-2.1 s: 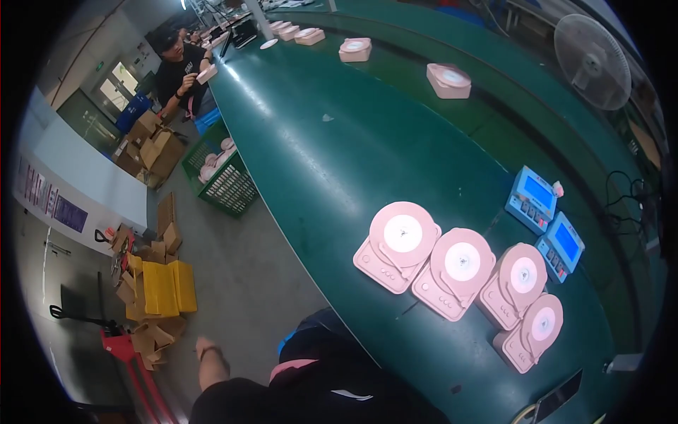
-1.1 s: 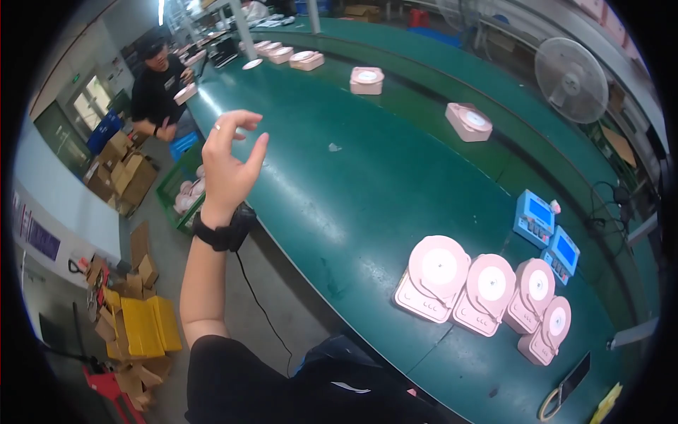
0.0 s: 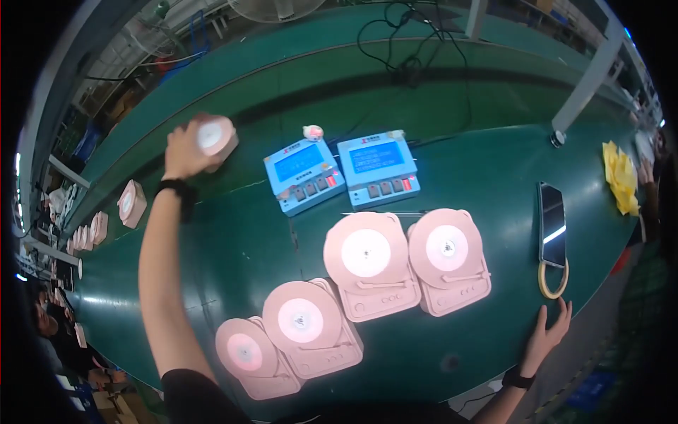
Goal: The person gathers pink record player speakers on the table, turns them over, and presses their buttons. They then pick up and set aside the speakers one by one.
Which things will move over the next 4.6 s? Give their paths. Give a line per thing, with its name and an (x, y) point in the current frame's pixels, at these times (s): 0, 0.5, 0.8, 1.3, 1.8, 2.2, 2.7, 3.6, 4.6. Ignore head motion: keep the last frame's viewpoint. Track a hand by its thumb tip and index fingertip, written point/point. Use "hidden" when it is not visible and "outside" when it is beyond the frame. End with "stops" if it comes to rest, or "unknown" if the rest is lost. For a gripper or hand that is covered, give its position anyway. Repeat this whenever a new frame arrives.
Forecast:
pink record player speaker: (214, 141) (164, 321) (195, 354) (203, 378) (203, 377) (209, 360) (215, 348) stops
pink record player speaker: (80, 335) (80, 335) (80, 335) (80, 335) (80, 335) (80, 335) (80, 335) (80, 335) (104, 321)
pink record player speaker: (450, 260) (450, 260) (450, 260) (450, 260) (450, 260) (450, 260) (450, 260) (450, 260) (481, 247)
pink record player speaker: (371, 265) (371, 265) (371, 265) (371, 265) (377, 272) (384, 296) (409, 296) (406, 287) (407, 287)
left hand: (213, 161)/(201, 119) (170, 330)/(138, 303) (186, 358)/(178, 347) (209, 377)/(213, 363) (211, 378)/(217, 367) (211, 380)/(212, 369) (212, 376)/(214, 363) (135, 251)/(127, 226) (126, 342)/(71, 319)
right hand: (547, 310)/(562, 301) (549, 306)/(564, 296) (516, 337)/(529, 307) (407, 320)/(382, 288) (415, 325)/(401, 302) (407, 349)/(394, 327) (433, 334)/(418, 313) (439, 326)/(428, 312) (489, 269)/(501, 217)

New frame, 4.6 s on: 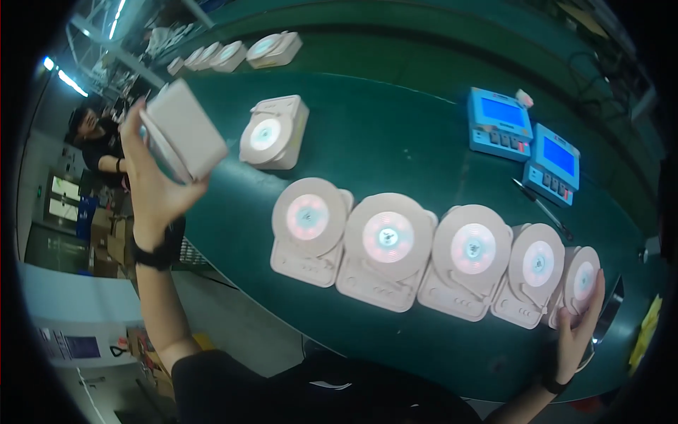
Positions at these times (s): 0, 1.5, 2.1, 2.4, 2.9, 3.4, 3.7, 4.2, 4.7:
pink record player speaker: (183, 130) (236, 191) (231, 216) (237, 219) (246, 227) (242, 233) stops
pink record player speaker: (577, 286) (578, 294) (581, 299) (577, 296) (576, 296) (579, 300) (584, 302) (584, 292) (579, 294)
pink record player speaker: (273, 50) (273, 50) (273, 50) (273, 50) (273, 50) (273, 50) (273, 50) (397, 54) (406, 131)
left hand: (197, 165)/(142, 106) (230, 233)/(228, 209) (218, 236)/(215, 213) (215, 241)/(210, 217) (214, 244)/(220, 220) (168, 220)/(157, 164) (370, 67)/(333, 33) (406, 58)/(358, 23) (376, 136)/(405, 59)
right hand: (570, 308)/(598, 275) (567, 320)/(595, 284) (566, 322)/(596, 278) (568, 319)/(596, 277) (575, 314)/(598, 272) (537, 338)/(556, 316) (535, 329)/(553, 316) (534, 328)/(547, 320) (540, 324)/(554, 318)

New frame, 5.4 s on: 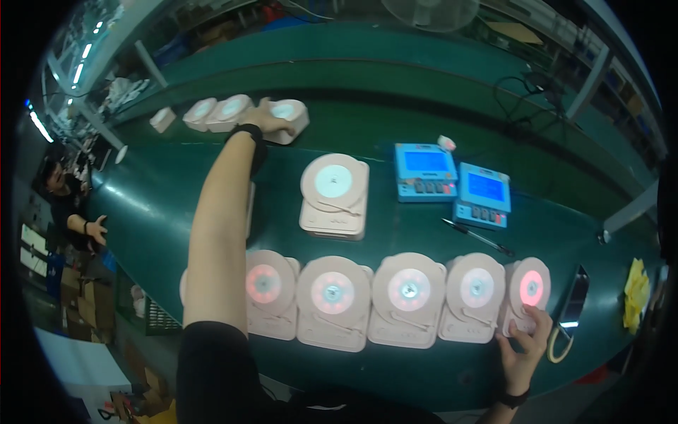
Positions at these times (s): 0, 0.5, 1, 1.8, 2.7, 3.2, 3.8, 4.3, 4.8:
pink record player speaker: (524, 295) (523, 298) (568, 254) (585, 184) stops
pink record player speaker: (284, 120) (264, 182) stops
pink record player speaker: (230, 112) (230, 112) (230, 112) (230, 112) (230, 112) (230, 112) (230, 112) (344, 113) (163, 191)
left hand: (289, 134)/(268, 98) (258, 210)/(269, 143) (266, 198)/(266, 147) (261, 196)/(265, 148) (263, 184)/(267, 142) (266, 188)/(269, 145) (297, 132)/(300, 89) (319, 129)/(348, 83) (164, 217)/(131, 161)
right hand: (502, 336)/(514, 327) (510, 327)/(519, 319) (592, 263)/(585, 249) (566, 238)/(567, 215) (475, 321)/(493, 287) unknown

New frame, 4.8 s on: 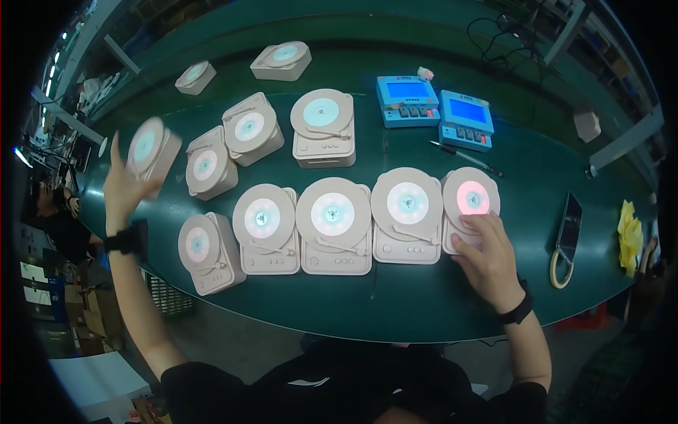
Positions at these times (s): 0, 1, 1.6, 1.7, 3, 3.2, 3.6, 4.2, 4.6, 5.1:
pink record player speaker: (471, 209) (475, 210) (477, 209) (476, 210) (559, 108) (558, 105) (565, 118) (582, 127) stops
pink record player speaker: (153, 155) (160, 217) stops
pink record player speaker: (281, 60) (281, 60) (281, 60) (281, 60) (281, 60) (281, 60) (281, 60) (413, 61) (437, 5) (495, 214)
pink record player speaker: (195, 77) (195, 77) (195, 77) (195, 77) (195, 77) (195, 77) (195, 77) (195, 77) (195, 77) (321, 56)
left hand: (155, 181)/(117, 133) (145, 235)/(145, 223) (159, 234)/(157, 223) (159, 234)/(157, 223) (299, 184)/(298, 154) (303, 191)/(296, 158) (314, 190)/(303, 164) (315, 197)/(304, 168) (300, 185)/(294, 161) (323, 71)/(306, 39)
right hand: (460, 257)/(456, 239) (465, 257)/(464, 244) (475, 238)/(471, 228) (477, 240)/(473, 229) (554, 110)/(564, 104) (556, 104)/(565, 98) (571, 129)/(576, 107) (406, 73)/(402, 47) (448, 38)/outside (501, 255)/(494, 200)

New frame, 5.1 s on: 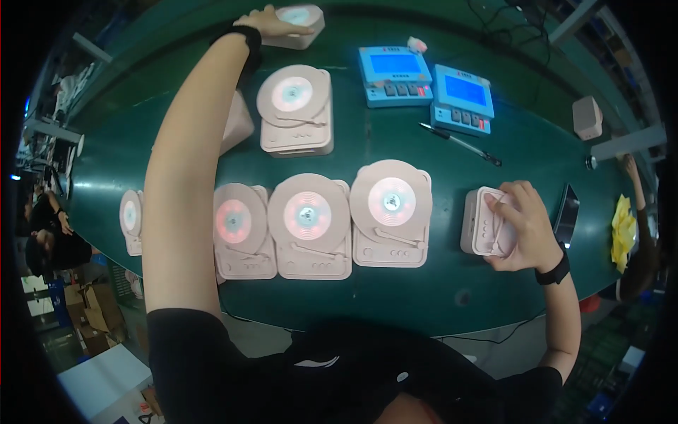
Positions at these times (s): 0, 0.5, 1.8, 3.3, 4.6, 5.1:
pink record player speaker: (391, 212) (391, 212) (391, 212) (403, 213) (408, 202) (403, 201)
pink record player speaker: (295, 25) (313, 28) (135, 194) (118, 210) (122, 210) (123, 213)
left hand: (298, 42)/(279, 7) (326, 41)/(294, 12) (133, 215)/(108, 214) (121, 227)/(122, 211) (139, 243)/(127, 238) (143, 237)/(121, 237)
right hand: (492, 253)/(490, 196) (489, 257)/(486, 203) (478, 237)/(499, 189) (428, 253)/(446, 208) (429, 236)/(442, 200) (420, 236)/(442, 198)

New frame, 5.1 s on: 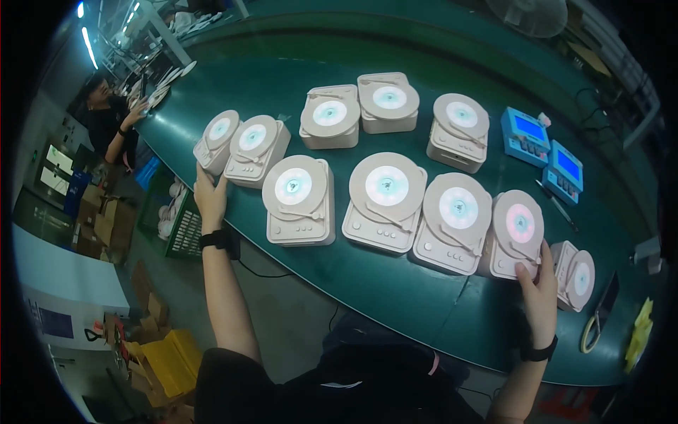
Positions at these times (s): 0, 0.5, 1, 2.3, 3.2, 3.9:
left hand: (227, 172)/(201, 160) (226, 174)/(200, 160) (224, 196)/(180, 176) (440, 304)/(447, 251) (429, 296)/(444, 245) (414, 291)/(421, 242)
right hand: (518, 267)/(535, 245) (490, 294)/(498, 267) (490, 293)/(500, 272) (496, 282)/(501, 270) (500, 275)/(505, 264) (519, 272)/(529, 263)

